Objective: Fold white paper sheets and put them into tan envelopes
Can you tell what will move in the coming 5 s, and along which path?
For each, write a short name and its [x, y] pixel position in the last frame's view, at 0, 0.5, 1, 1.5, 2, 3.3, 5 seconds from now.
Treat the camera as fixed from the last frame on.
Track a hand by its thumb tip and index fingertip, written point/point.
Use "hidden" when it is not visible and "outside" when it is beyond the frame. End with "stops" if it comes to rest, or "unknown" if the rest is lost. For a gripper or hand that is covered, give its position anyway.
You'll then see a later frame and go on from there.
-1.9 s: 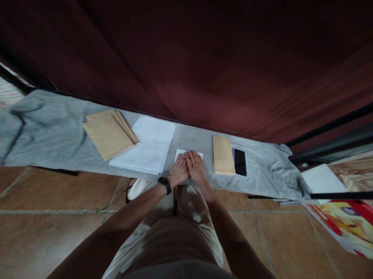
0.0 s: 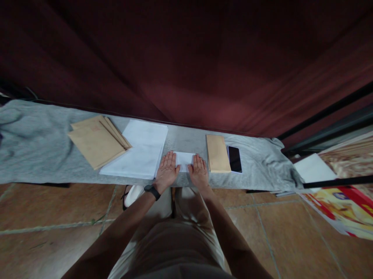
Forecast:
tan envelope: [96, 145] [96, 145] [96, 145] [96, 145] [96, 145] [96, 145] [105, 157]
left hand: [178, 166]/[175, 154] [178, 166]/[175, 154] [179, 166]/[175, 154] [179, 171]/[174, 157] [176, 174]/[173, 162] [176, 179]/[175, 167] [134, 168]/[127, 172]
right hand: [189, 166]/[195, 156] [187, 167]/[189, 157] [187, 170]/[189, 160] [189, 171]/[193, 161] [189, 171]/[194, 161] [184, 170]/[182, 162] [184, 171]/[182, 162]

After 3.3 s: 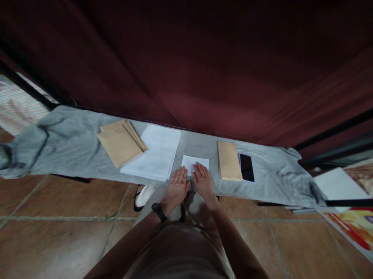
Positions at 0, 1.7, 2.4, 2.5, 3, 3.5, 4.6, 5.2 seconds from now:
tan envelope: [119, 146] [128, 157] [177, 171] [178, 171] [184, 176] [182, 186] [185, 186] [187, 182]
left hand: [188, 182]/[187, 171] [151, 169]/[145, 172] [192, 189]/[189, 186] [191, 190]/[188, 186] [195, 195]/[193, 192] [193, 202]/[198, 177] [183, 194]/[205, 181] [183, 186]/[208, 180]
right hand: [195, 175]/[193, 166] [195, 175]/[193, 167] [199, 180]/[194, 176] [200, 182]/[193, 178] [200, 185]/[198, 183] [199, 191]/[196, 187] [205, 190]/[202, 183] [207, 185]/[205, 179]

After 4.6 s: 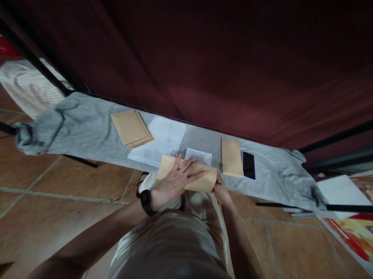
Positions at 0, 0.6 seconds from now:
left hand: [185, 182]/[207, 172] [186, 175]/[210, 171]

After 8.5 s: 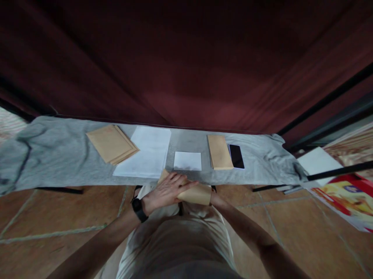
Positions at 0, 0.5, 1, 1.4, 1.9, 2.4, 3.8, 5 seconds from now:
folded white paper sheet: [188, 161] [188, 161] [188, 161] [188, 161] [188, 160] [188, 160] [194, 165] [188, 166]
tan envelope: [185, 189] [177, 185] [169, 176] [159, 170] [153, 168] [154, 168] [154, 169] [166, 169]
left hand: [180, 197]/[196, 183] [178, 194]/[193, 180] [170, 183]/[182, 164] [164, 177]/[169, 157] [159, 177]/[162, 156] [159, 177]/[161, 156] [161, 177]/[165, 157] [172, 179]/[174, 159]

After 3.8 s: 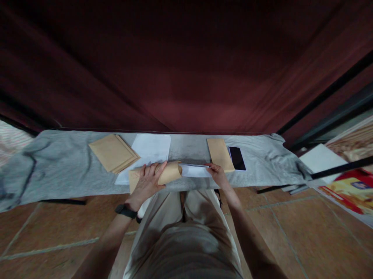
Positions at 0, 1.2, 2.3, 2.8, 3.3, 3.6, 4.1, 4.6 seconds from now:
tan envelope: [156, 176] [167, 175] [172, 174] [176, 168] [182, 160] [185, 156] stops
left hand: [163, 183]/[165, 163] [173, 185]/[174, 164] [174, 181]/[181, 164] [177, 176]/[186, 160] [184, 179]/[175, 161] [190, 174]/[186, 172] [189, 170]/[186, 165] [182, 172]/[179, 162]
right hand: [206, 168]/[205, 169] [188, 172]/[187, 178] [194, 174]/[195, 169] [197, 171]/[198, 174] [200, 169]/[198, 170] [200, 170]/[198, 167] [199, 170]/[200, 168] [200, 173]/[197, 167]

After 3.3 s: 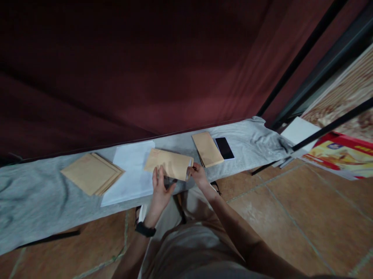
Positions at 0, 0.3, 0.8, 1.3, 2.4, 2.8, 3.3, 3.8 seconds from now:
tan envelope: [169, 164] [171, 159] [174, 156] [174, 159] stops
left hand: [174, 183]/[161, 167] [179, 177]/[175, 175] [179, 172]/[175, 167] [172, 175]/[168, 166] [168, 183]/[175, 176] [174, 175]/[176, 169] [179, 152]/[178, 144] [182, 152]/[182, 144]
right hand: [189, 168]/[188, 169] [189, 169]/[187, 166] [188, 170]/[189, 168] [190, 172]/[187, 167] [188, 175]/[184, 170] stops

